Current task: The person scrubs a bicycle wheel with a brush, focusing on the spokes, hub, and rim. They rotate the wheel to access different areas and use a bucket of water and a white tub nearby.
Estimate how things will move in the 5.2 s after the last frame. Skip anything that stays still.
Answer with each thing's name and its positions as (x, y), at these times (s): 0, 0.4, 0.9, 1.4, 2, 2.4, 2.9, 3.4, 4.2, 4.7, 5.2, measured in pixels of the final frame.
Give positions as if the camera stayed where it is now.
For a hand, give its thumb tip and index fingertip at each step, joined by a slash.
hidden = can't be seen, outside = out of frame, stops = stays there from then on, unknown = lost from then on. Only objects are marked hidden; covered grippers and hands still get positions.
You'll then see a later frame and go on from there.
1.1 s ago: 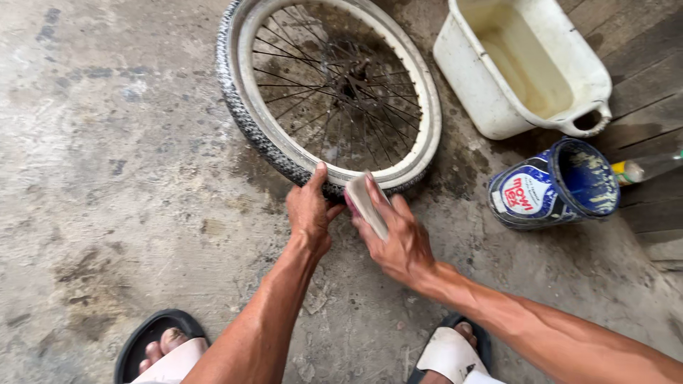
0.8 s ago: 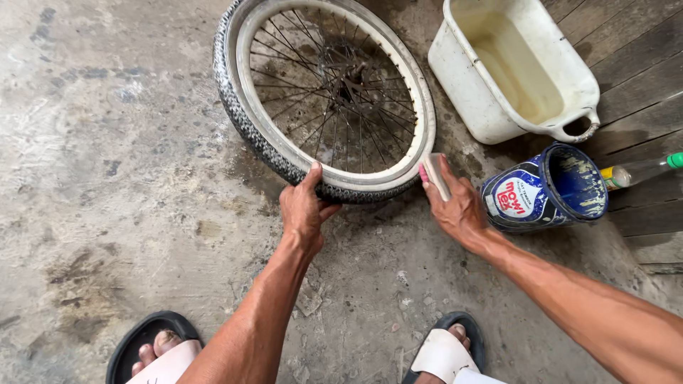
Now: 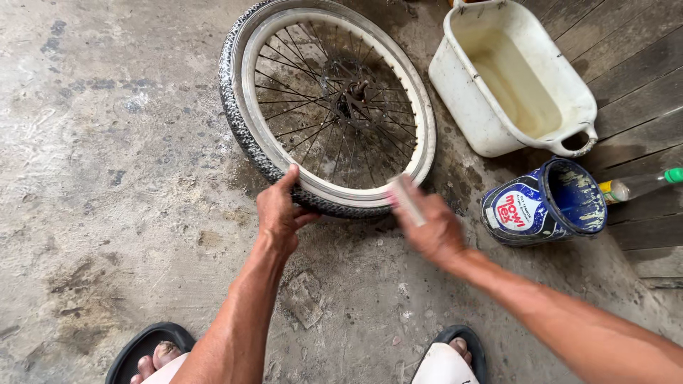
scrub brush with pink bristles: (407, 201) (378, 209) (417, 199) (340, 207) (401, 199) (373, 202) (385, 202) (416, 197) (421, 195) (362, 210) (373, 205)
left hand: (291, 169)/(306, 180) (318, 184)/(315, 193) (300, 176)/(295, 188) (315, 184)/(323, 195) (302, 173)/(299, 183) (297, 169)/(297, 181) (324, 186)/(299, 185) (317, 189)/(308, 193) (309, 182)/(300, 190) (306, 178)/(297, 188) (315, 182)/(297, 186)
right hand: (393, 208)/(399, 174) (374, 215)/(379, 177) (399, 209)/(402, 173) (351, 220)/(363, 182) (391, 209)/(397, 173) (370, 213)/(370, 183) (382, 214)/(390, 175) (398, 210)/(401, 186) (403, 208)/(410, 172) (366, 220)/(373, 182) (370, 216)/(379, 176)

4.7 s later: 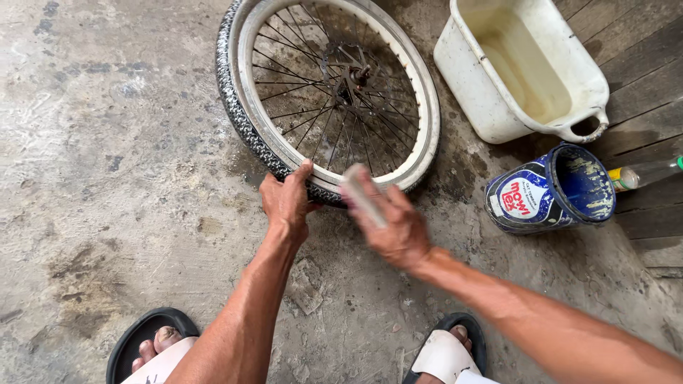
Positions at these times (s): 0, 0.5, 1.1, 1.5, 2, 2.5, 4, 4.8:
scrub brush with pink bristles: (363, 196) (374, 192) (418, 178) (379, 190) (348, 197) (418, 170) (368, 193) (355, 196)
left hand: (306, 164)/(298, 174) (316, 168)/(298, 172) (310, 170)/(303, 176) (298, 162)/(286, 172) (290, 160)/(287, 167) (282, 151)/(264, 166) (306, 172)/(286, 174) (315, 178)/(294, 175)
right hand: (367, 207)/(375, 168) (371, 203)/(380, 162) (407, 191)/(416, 157) (378, 201)/(384, 162) (357, 207)/(365, 166) (403, 186)/(411, 153) (376, 197)/(376, 178) (364, 207)/(369, 170)

